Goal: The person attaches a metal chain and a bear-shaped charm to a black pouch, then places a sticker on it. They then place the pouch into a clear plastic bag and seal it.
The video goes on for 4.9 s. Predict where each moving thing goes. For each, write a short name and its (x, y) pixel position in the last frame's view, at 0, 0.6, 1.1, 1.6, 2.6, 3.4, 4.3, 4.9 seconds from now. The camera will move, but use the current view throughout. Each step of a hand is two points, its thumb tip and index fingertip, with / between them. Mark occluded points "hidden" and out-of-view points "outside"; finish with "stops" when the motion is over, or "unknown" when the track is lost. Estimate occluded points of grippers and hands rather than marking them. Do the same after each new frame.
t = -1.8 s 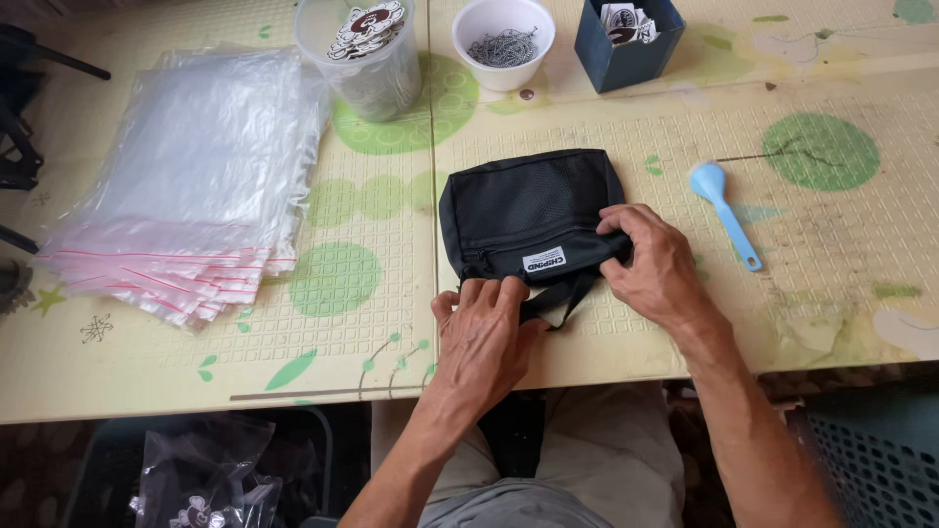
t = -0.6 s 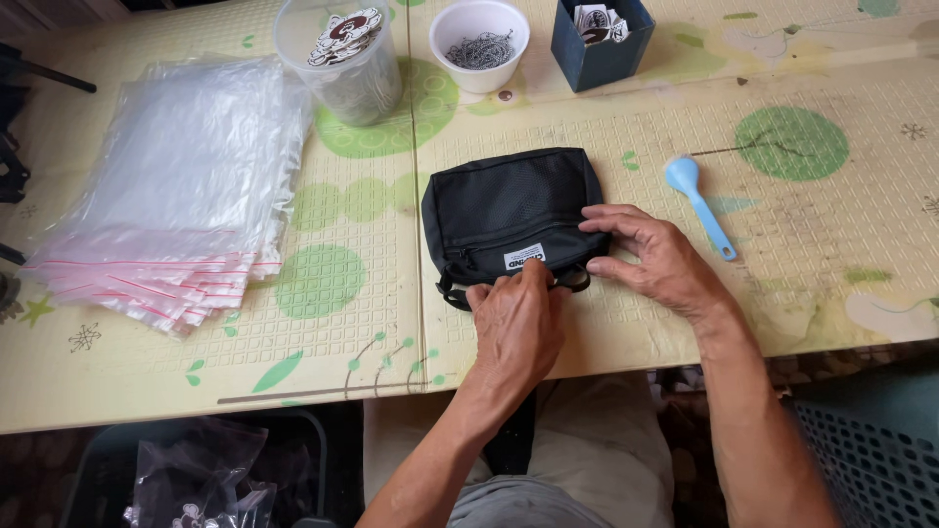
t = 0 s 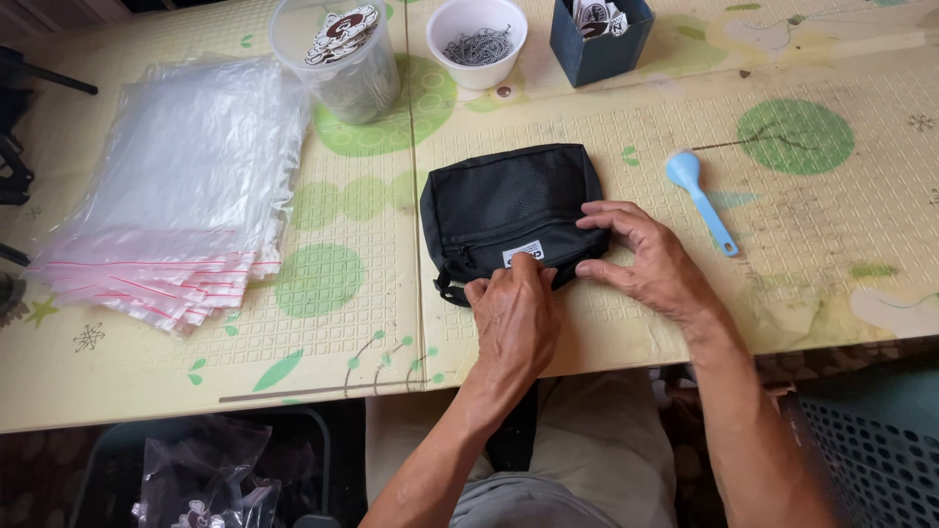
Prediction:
left hand: (552, 272)/(538, 277) (556, 277)/(540, 286) (553, 297)/(540, 291) (568, 285)/(560, 286) (581, 295)/(589, 272) (567, 290)/(579, 284) (479, 274)/(484, 259) (484, 276)/(484, 277)
right hand: (575, 270)/(577, 222) (580, 253)/(580, 224) (586, 249)/(588, 229) (590, 254)/(584, 227) (597, 252)/(583, 225) (574, 252)/(570, 221) (533, 270)/(535, 241) (504, 280)/(512, 266)

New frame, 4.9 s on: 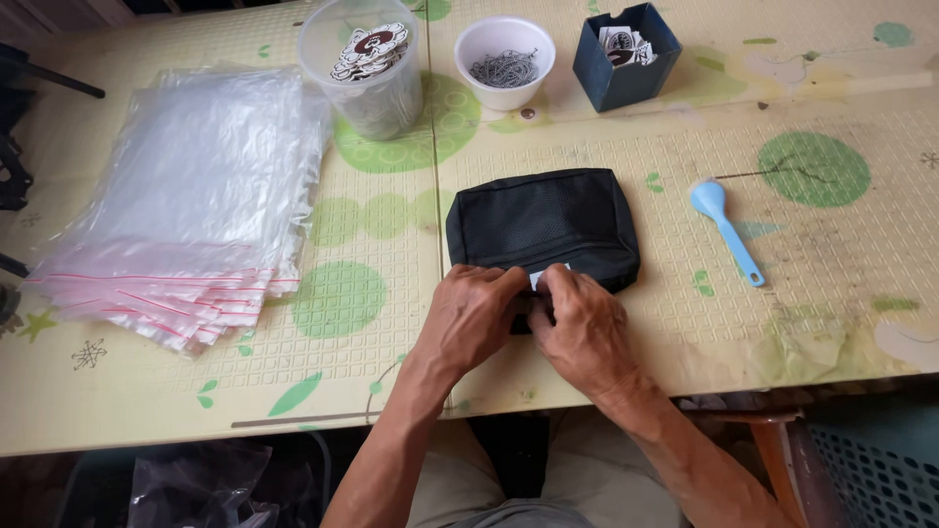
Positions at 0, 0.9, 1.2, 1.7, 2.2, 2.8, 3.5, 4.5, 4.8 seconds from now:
black pouch: (541, 235) (524, 230) (524, 227) (527, 231) (537, 237) stops
left hand: (513, 300)/(514, 301) (557, 291)/(557, 284) (559, 295)/(556, 288) (566, 293)/(563, 285) (563, 298)/(568, 284) (542, 272)/(539, 223) (537, 252)/(520, 224) (458, 224)/(456, 191) (458, 223)/(453, 190)
right hand: (533, 304)/(543, 291) (596, 284)/(623, 275) (597, 269)/(604, 268) (616, 269)/(618, 245) (580, 267)/(573, 251) (557, 254)/(543, 228) (545, 250)/(533, 209) (523, 255)/(518, 216) (540, 105)/(543, 108)

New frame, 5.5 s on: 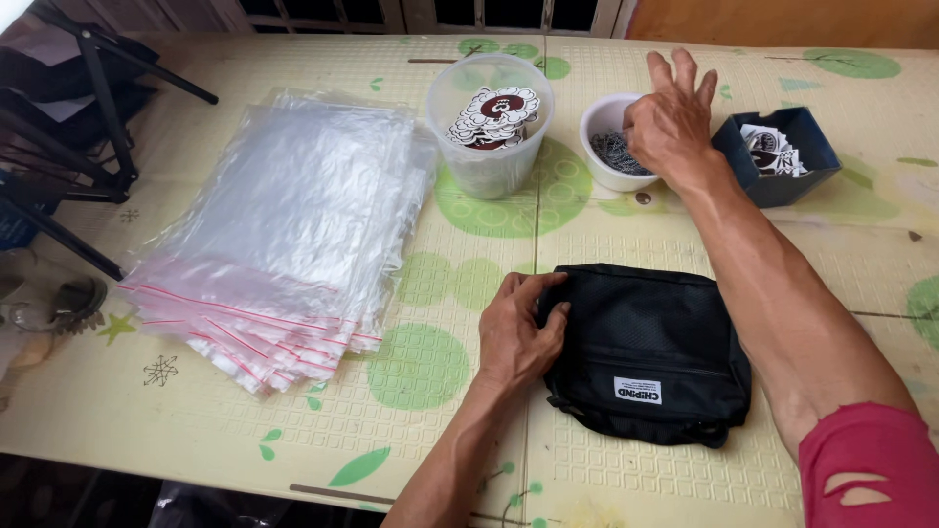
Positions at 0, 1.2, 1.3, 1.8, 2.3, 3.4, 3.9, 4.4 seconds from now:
metal ball chain: hidden (634, 333) (637, 320) (642, 281) (647, 283) (642, 293) (642, 292) (654, 299)
left hand: (563, 308)/(563, 277) (635, 326)/(614, 313) (633, 316)/(606, 306) (636, 288)/(619, 268) (647, 275)/(623, 268) (644, 276)/(610, 259) (628, 268)/(594, 257) (651, 293)/(621, 256)
right hand: (634, 136)/(633, 141) (659, 307)/(663, 309) (675, 312)/(679, 312) (655, 287)/(647, 275) (655, 290)/(647, 283) (649, 302)/(651, 291) (662, 317)/(662, 295) (663, 311)/(672, 291)

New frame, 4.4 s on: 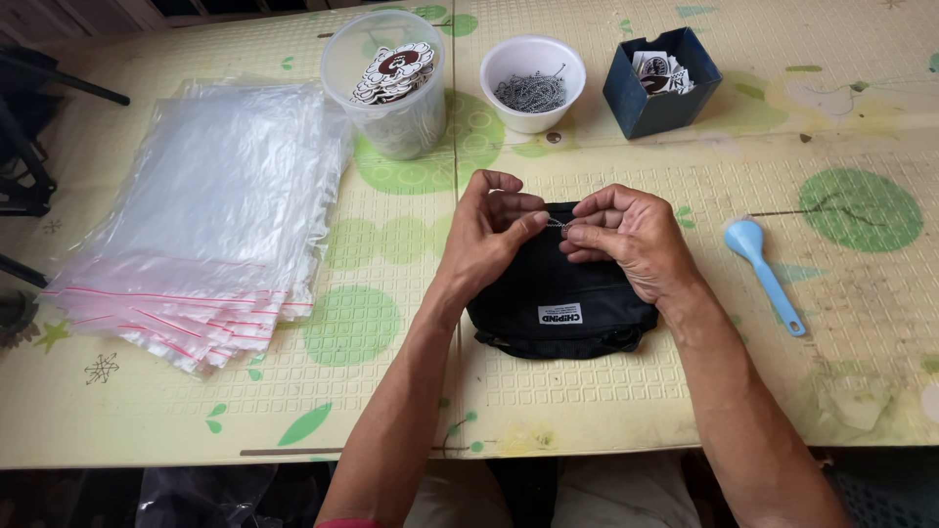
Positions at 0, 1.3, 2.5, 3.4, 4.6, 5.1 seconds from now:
left hand: (548, 216)/(521, 187) (554, 225)/(533, 203) (552, 236)/(536, 208) (537, 212)/(527, 205) (510, 169)/(505, 170) (543, 210)/(524, 193)
right hand: (566, 234)/(575, 214) (563, 229)/(570, 216) (561, 231)/(573, 211) (535, 38)/(533, 36) (606, 31)/(606, 33) (572, 180)/(572, 179)

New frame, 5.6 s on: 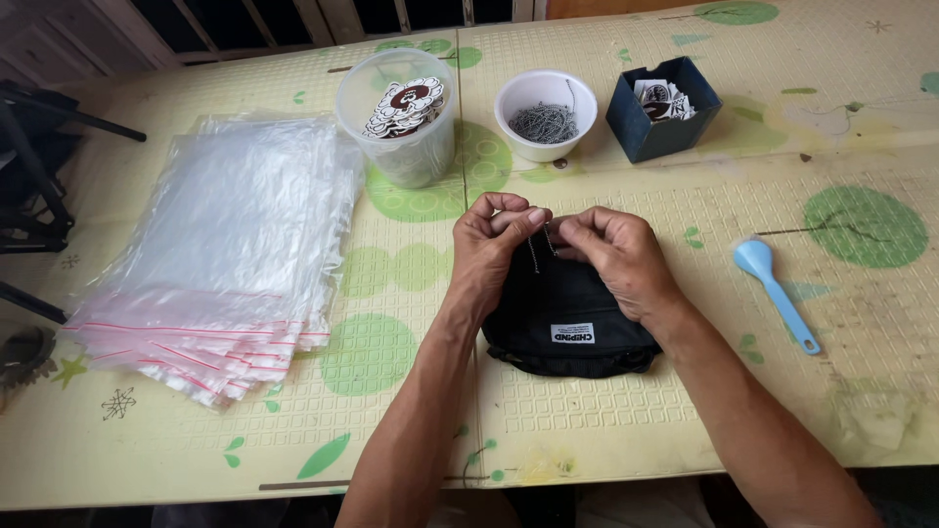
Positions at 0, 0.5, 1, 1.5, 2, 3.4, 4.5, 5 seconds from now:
metal ball chain: (536, 242) (537, 250) (536, 246) (543, 234) (546, 228) (572, 252) (698, 329) (665, 357)
left hand: (545, 212)/(525, 204) (553, 217)/(533, 208) (547, 209)/(526, 207) (546, 207)/(527, 212) (542, 210)/(527, 218) (547, 228)/(527, 213) (696, 324)/(677, 310) (625, 359)/(620, 324)
right hand: (561, 224)/(557, 230) (542, 244)/(547, 239) (538, 253)/(540, 251) (531, 250)/(556, 232) (547, 227)/(547, 224) (591, 215)/(562, 231) (704, 336)/(695, 342) (668, 355)/(668, 366)

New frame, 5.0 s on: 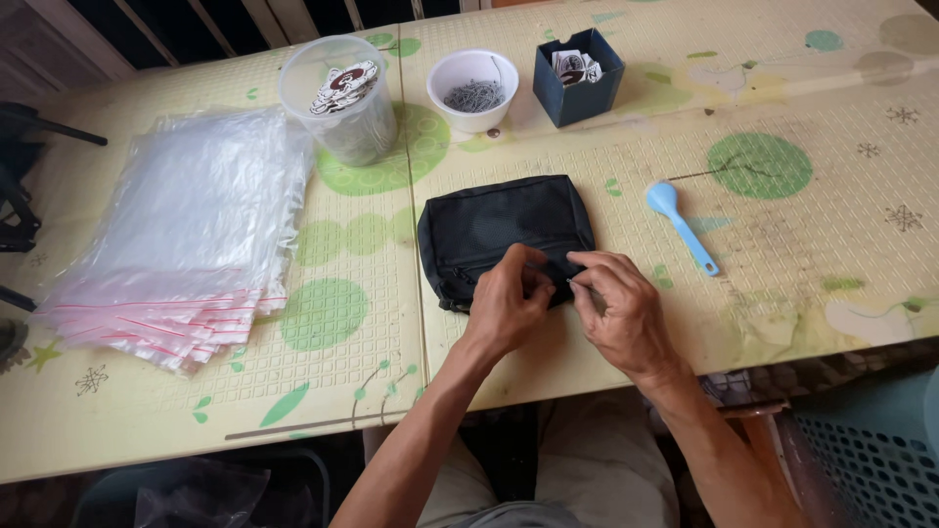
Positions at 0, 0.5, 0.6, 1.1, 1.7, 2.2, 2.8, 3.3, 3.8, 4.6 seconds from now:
metal ball chain: (572, 279) (570, 273) (569, 272) (561, 275) (555, 269) (561, 273) (586, 281) (586, 281) (589, 280) (570, 264)
left hand: (550, 293)/(544, 263) (552, 287)/(549, 261) (549, 286)/(546, 260) (544, 277)/(532, 250) (548, 270)/(546, 257) (553, 287)/(555, 272) (551, 277)/(537, 271) (552, 277)/(541, 277) (559, 261)/(550, 255) (552, 273)/(549, 254)

